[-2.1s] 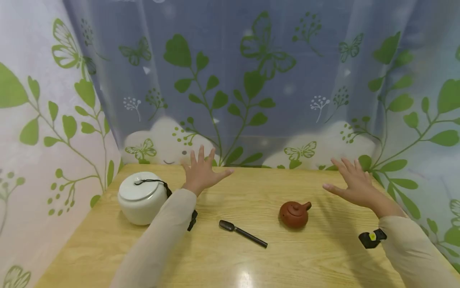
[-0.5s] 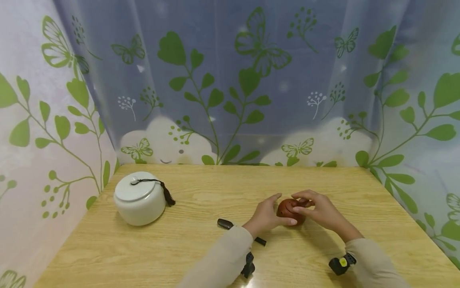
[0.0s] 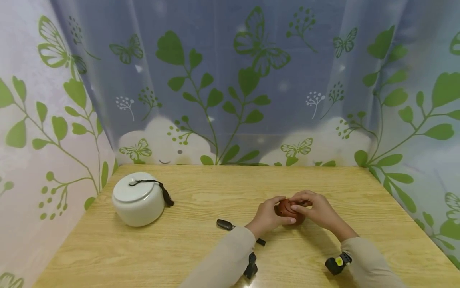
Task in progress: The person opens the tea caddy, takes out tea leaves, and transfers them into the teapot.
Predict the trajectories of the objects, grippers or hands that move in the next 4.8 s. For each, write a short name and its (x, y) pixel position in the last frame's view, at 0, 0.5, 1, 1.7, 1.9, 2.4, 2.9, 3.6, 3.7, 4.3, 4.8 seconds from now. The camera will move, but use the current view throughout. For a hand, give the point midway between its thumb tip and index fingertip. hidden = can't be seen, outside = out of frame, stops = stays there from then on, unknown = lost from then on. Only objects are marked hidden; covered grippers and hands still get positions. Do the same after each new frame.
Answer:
small red clay teapot lid: (290, 206) (290, 206) (293, 205) (315, 208) (317, 212) (317, 220) stops
left hand: (288, 205) (287, 205) (287, 205) (287, 205) (287, 205) (287, 205) (287, 205) (285, 200) (282, 197) (255, 174) (223, 162)
right hand: (288, 201) (287, 201) (290, 199) (310, 201) (312, 205) (313, 214) (313, 214) (313, 206) (312, 203) (293, 190) (272, 188)

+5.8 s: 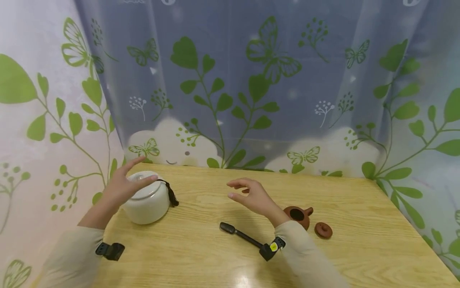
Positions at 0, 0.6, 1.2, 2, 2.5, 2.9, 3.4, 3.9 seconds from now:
left hand: (155, 165) (134, 185) (137, 190) (139, 189) stops
right hand: (228, 188) (193, 184) (163, 186) (154, 181) (151, 181) (149, 177) (143, 177) (142, 177)

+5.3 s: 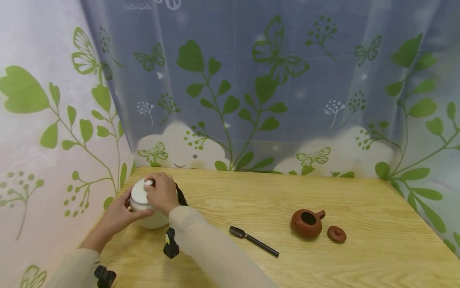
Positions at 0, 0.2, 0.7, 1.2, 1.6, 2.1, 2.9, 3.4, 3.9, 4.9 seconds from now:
white tea caddy lid with tassel: (144, 190) (144, 190) (144, 190) (144, 191) (144, 191) (143, 190) (144, 189) (143, 186) (146, 184) (201, 170)
right hand: (149, 181) (150, 181) (149, 181) (147, 183) (147, 182) (147, 181) (148, 180) (147, 178) (151, 175) (203, 162)

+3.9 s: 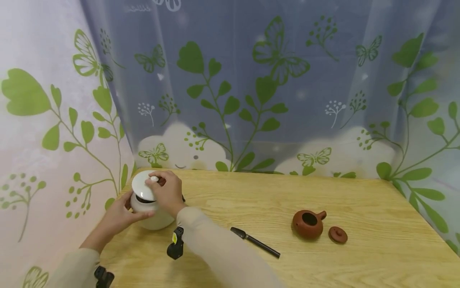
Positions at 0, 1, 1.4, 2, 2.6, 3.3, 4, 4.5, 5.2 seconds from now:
white tea caddy lid with tassel: (147, 185) (202, 171) (208, 188) (200, 211) stops
right hand: (152, 176) (203, 163) (209, 179) (199, 202) (198, 206) (210, 202) (246, 216) (261, 238) (262, 243)

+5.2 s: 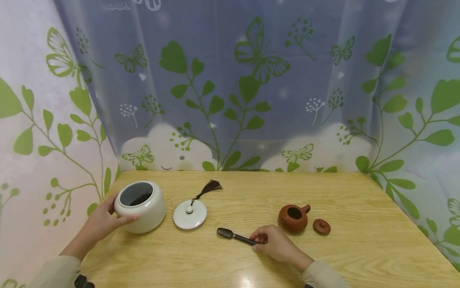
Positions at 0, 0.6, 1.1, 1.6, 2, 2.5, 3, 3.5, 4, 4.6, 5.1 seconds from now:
dark wooden tea scoop: (242, 238) (246, 232) (242, 233) (239, 231) (245, 233) (242, 228) (221, 217) (197, 204) (171, 189) (152, 190) (149, 193)
right hand: (250, 239) (252, 224) (248, 220) (247, 221) (247, 221) (245, 218) (226, 208) (205, 197) (180, 183) (159, 184) (153, 188)

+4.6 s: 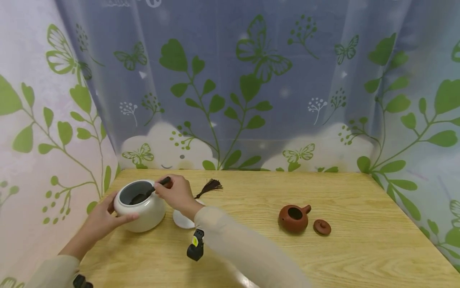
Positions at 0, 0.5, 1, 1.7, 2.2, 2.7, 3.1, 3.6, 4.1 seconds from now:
right hand: (159, 183) (153, 187) (153, 192) (152, 194) (152, 192) (152, 191) (153, 189) (156, 186) (155, 183)

